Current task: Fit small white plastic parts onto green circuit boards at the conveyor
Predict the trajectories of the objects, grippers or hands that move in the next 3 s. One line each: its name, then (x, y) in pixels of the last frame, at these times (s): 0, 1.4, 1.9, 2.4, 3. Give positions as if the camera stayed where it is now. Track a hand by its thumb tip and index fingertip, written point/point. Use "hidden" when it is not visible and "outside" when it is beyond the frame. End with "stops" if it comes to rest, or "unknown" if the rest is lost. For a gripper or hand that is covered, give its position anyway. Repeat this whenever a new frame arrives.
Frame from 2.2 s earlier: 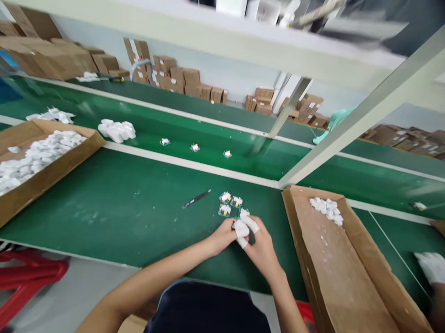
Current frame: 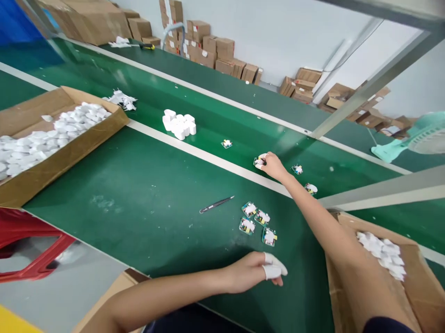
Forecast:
green circuit board: (259, 163) (284, 275) (283, 276) (278, 277) (271, 276)
small white plastic part: hidden hidden hidden (413, 271) (274, 273)
left hand: (284, 276)/(291, 281) (264, 269)/(276, 262) (268, 278)/(275, 260) (266, 276)/(272, 265) (264, 278)/(268, 270)
right hand: (259, 166)/(258, 165) (378, 244)/(380, 237) (379, 246)/(387, 242) (396, 271)/(392, 265) (277, 284)/(270, 269)

